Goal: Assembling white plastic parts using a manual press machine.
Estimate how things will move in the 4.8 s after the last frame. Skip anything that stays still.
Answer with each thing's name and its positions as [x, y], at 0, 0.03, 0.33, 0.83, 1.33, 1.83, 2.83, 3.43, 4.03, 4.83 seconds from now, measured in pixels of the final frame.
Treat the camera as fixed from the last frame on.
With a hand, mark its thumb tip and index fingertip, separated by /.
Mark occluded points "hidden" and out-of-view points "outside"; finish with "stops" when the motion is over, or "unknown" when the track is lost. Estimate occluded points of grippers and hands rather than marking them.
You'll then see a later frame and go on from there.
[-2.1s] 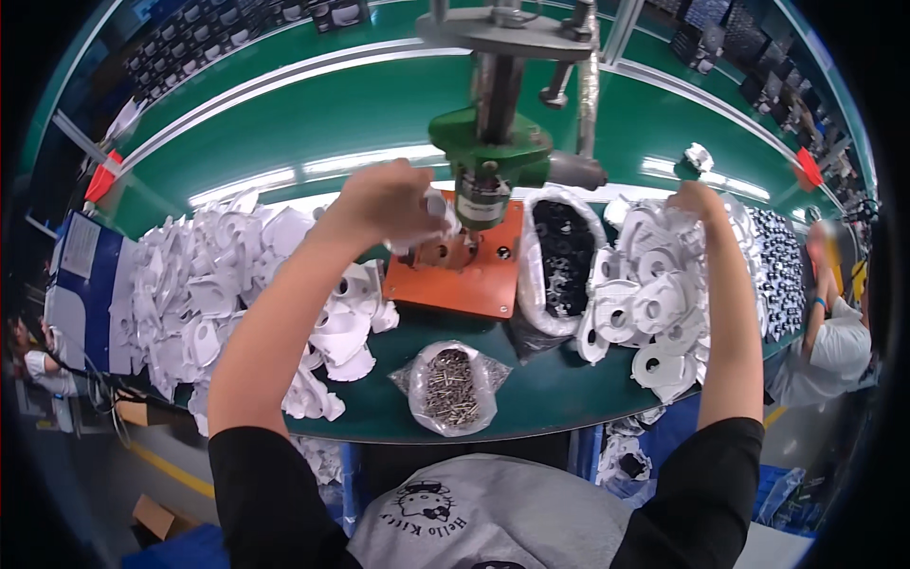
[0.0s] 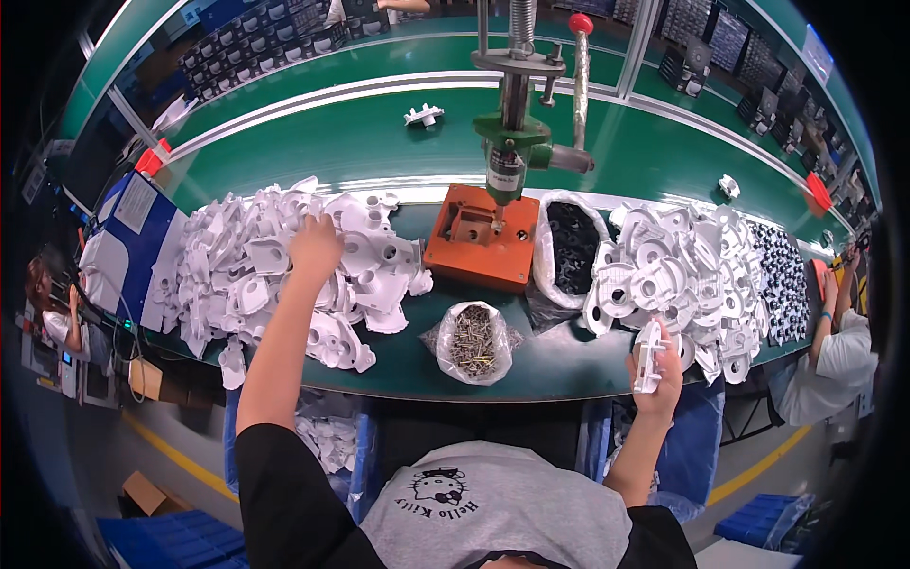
white plastic plate with pegs: [648, 357] [648, 358] [656, 380] [599, 377] [522, 380] [514, 382] [477, 237] [487, 226] [483, 232] [477, 229]
white plastic housing with tube: hidden hidden hidden [385, 288] [503, 377] [500, 378] [469, 229] [481, 216] stops
small black round cap: hidden hidden hidden hidden hidden hidden hidden hidden [552, 208] [499, 226]
left hand: [335, 234]/[326, 227] [335, 234]/[325, 227] [331, 232]/[323, 222] [362, 259]/[355, 250] [494, 353]/[493, 344] [488, 360]/[488, 344] [456, 259]/[456, 250] [476, 241]/[473, 235] [476, 250]/[475, 240] [483, 249]/[479, 236]
right hand: [660, 354]/[653, 318] [660, 355]/[653, 319] [668, 368]/[664, 328] [601, 371]/[605, 334] [523, 377]/[528, 338] [511, 374]/[513, 346] [565, 322]/[569, 298] [568, 236]/[567, 234] [557, 217]/[551, 201] [506, 241]/[503, 228]

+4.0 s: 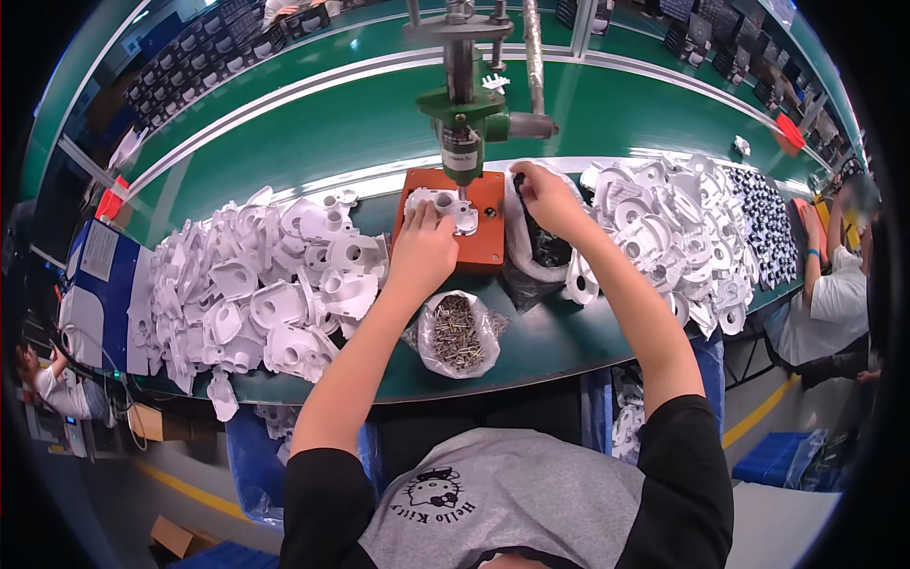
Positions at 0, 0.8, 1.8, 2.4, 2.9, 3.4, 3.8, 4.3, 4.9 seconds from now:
small black round cap: [519, 179] [464, 206] stops
small metal pin: hidden hidden hidden hidden hidden hidden hidden [470, 234] [473, 200]
right hand: [525, 188]/[516, 171] [475, 221]/[469, 208] [460, 311]/[452, 304] [461, 296]/[459, 295] [461, 304]/[458, 299] [458, 312]/[455, 305] [452, 313]/[449, 306] [481, 241]/[482, 240] [479, 201]/[481, 200]

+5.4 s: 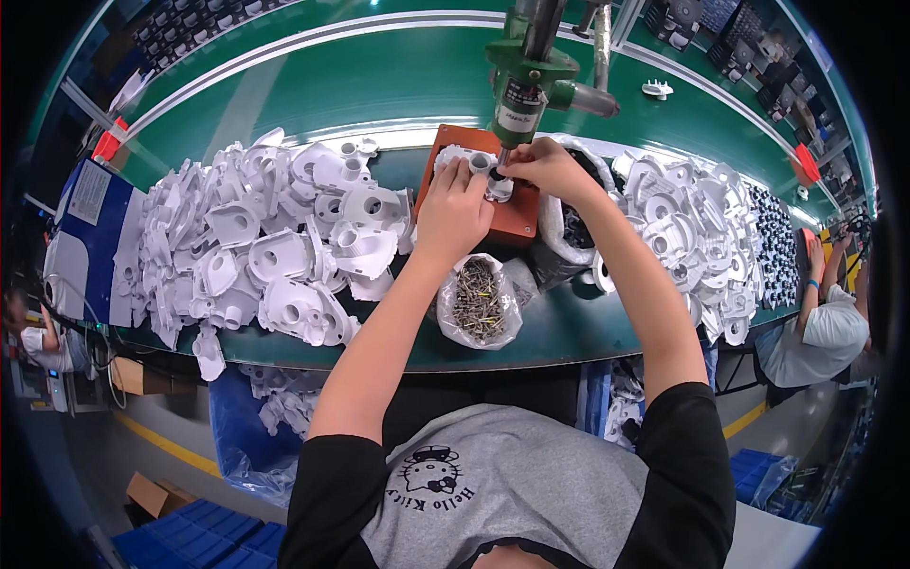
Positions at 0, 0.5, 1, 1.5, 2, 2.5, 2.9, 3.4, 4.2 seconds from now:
white plastic plate with pegs: [482, 176] [471, 171] [476, 164] [498, 154] [511, 168] [539, 162] [537, 168] [527, 151] [488, 52]
white plastic housing with tube: [479, 165] [467, 160] [472, 153] [497, 143] [508, 156] [535, 149] [528, 156] [532, 141] [488, 46]
metal press lever with red knob: [603, 34] [603, 34] [623, 19] [608, 194] [633, 28] [599, 27] stops
white plastic plate with pegs: hidden hidden hidden hidden [606, 266] [606, 266] [606, 266] [615, 277] [608, 300]
left hand: [480, 197]/[475, 180] [481, 200]/[478, 175] [481, 200]/[475, 185] [474, 202]/[473, 173] [472, 198]/[470, 179] [468, 196]/[466, 177] [464, 179]/[453, 147] [449, 168]/[431, 148] [362, 236]/[339, 226]
right hand: [499, 173]/[507, 170] [577, 78]/[562, 83] outside [545, 378]/[562, 349] outside [595, 281]/[596, 258] [576, 317]/[581, 296] [577, 322]/[599, 287] [614, 312]/[610, 302]

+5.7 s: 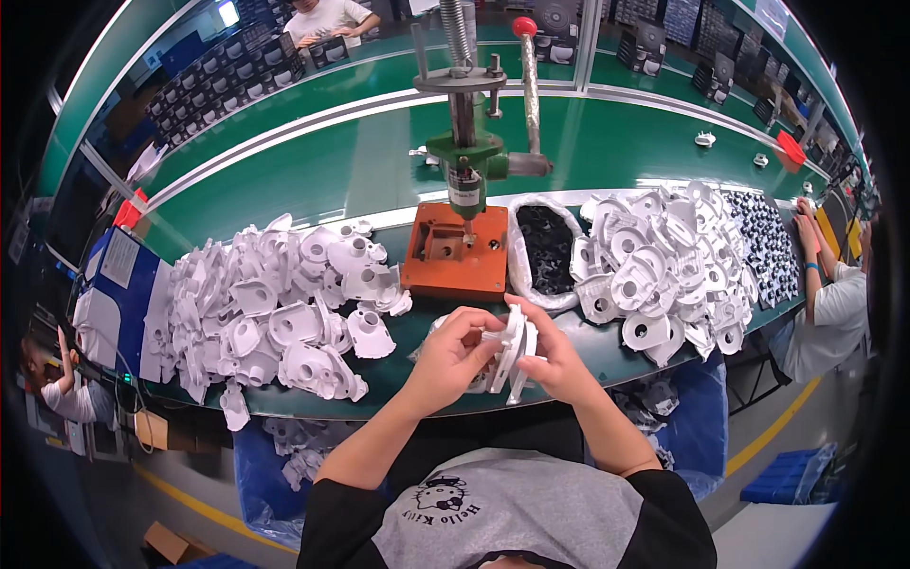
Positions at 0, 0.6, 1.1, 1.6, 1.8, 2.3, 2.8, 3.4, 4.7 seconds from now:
white plastic plate with pegs: [520, 356] [516, 354] [529, 321] [456, 264] [452, 243] stops
white plastic housing with tube: [503, 346] [505, 348] [518, 315] [444, 256] [444, 233] [455, 231] stops
left hand: [494, 343]/[499, 326] [494, 346]/[496, 333] [503, 345]/[493, 313] [446, 292]/[440, 275] [442, 255]/[440, 245] [460, 256]/[456, 239] [456, 259]/[456, 241] stops
right hand: [510, 366]/[508, 297] [510, 349]/[501, 310] [520, 332]/[524, 301] [537, 285]/[537, 261] [542, 263]/[542, 260] [543, 263]/[541, 253] [549, 262]/[539, 248] [494, 239]/[492, 231] [480, 353]/[472, 345]

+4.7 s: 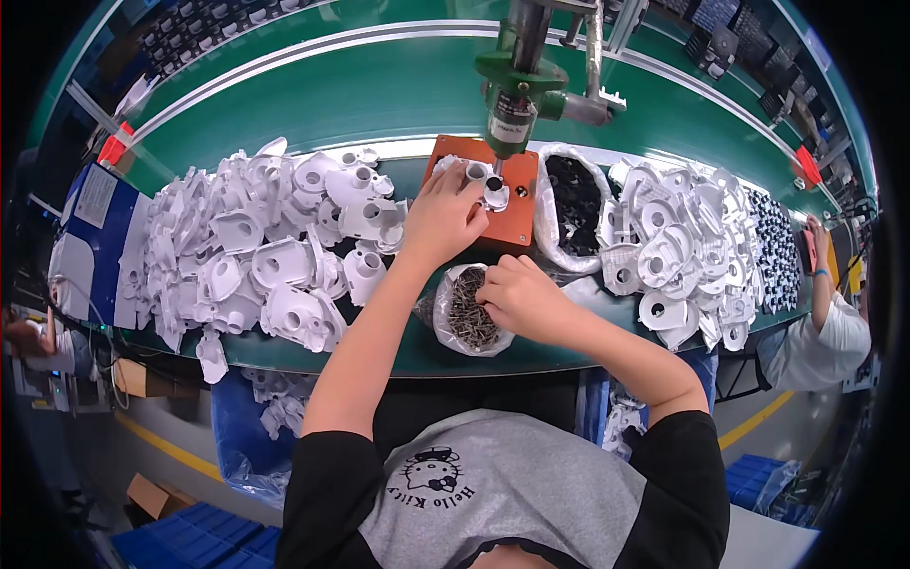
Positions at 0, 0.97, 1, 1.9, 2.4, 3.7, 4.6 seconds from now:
metal press lever with red knob: [593, 43] [593, 43] [593, 43] [593, 43] [593, 43] [612, 168] [594, 36]
small metal pin: hidden [481, 302] [482, 292] [498, 179] [495, 178] hidden hidden
left hand: [475, 206]/[472, 189] [476, 206]/[475, 189] [476, 205]/[475, 189] [477, 205]/[473, 194] [477, 206]/[473, 194] [477, 206]/[476, 188] [475, 191]/[466, 159]
right hand: [490, 310]/[483, 301] [491, 302]/[486, 295] [491, 297]/[487, 289] [504, 184]/[507, 179] [495, 182]/[506, 176] [637, 394]/[632, 381] [637, 297]/[647, 236]

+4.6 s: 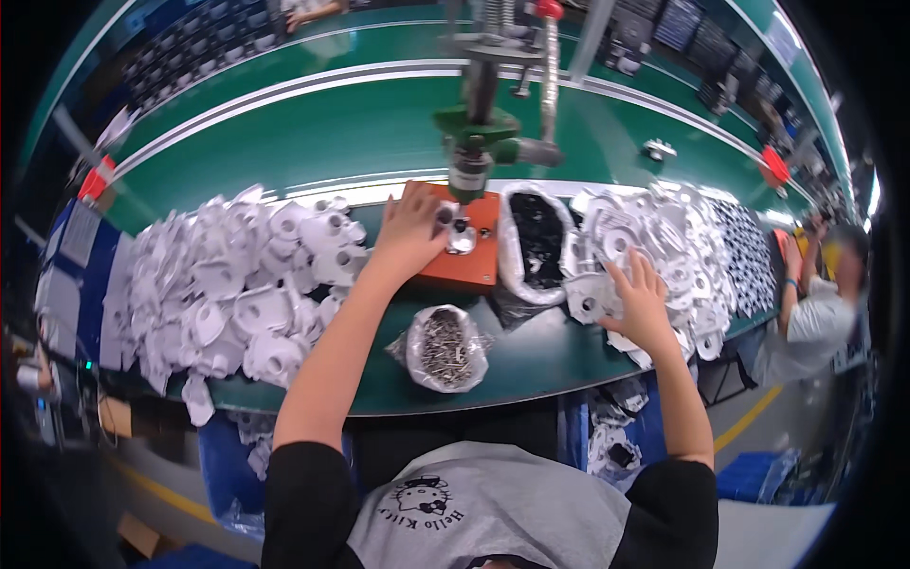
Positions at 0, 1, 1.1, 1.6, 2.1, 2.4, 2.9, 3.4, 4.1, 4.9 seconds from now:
white plastic plate with pegs: [454, 232] [341, 129] [341, 129] [341, 129] [341, 129] [341, 129] hidden hidden hidden hidden
white plastic housing with tube: [445, 218] [344, 122] [344, 122] [344, 122] [344, 122] [344, 122] hidden hidden hidden hidden
white plastic plate with pegs: [590, 296] [584, 283] [548, 294] [494, 326] [478, 344] [470, 353] [489, 331] [492, 330] [461, 328] [428, 227]
white plastic housing with tube: hidden [346, 245] [350, 250] [473, 331] [470, 345] [462, 354] [484, 322] [486, 322] [447, 299] [422, 222]
left hand: [442, 233]/[432, 202] [351, 251]/[331, 239] [351, 247]/[334, 239] [471, 346]/[468, 321] [465, 348]/[452, 336] [456, 347]/[447, 340] [480, 364]/[459, 298] [497, 370]/[480, 315] [447, 323]/[442, 292] [418, 251]/[402, 246]
right hand: [606, 321]/[612, 262] [584, 310]/[590, 252] [557, 327]/[559, 254] [487, 380]/[492, 287] [493, 378]/[464, 304] [476, 379]/[459, 309] [514, 319]/[479, 281] [537, 324]/[482, 283] [479, 333]/[487, 335] [535, 262]/[536, 250]

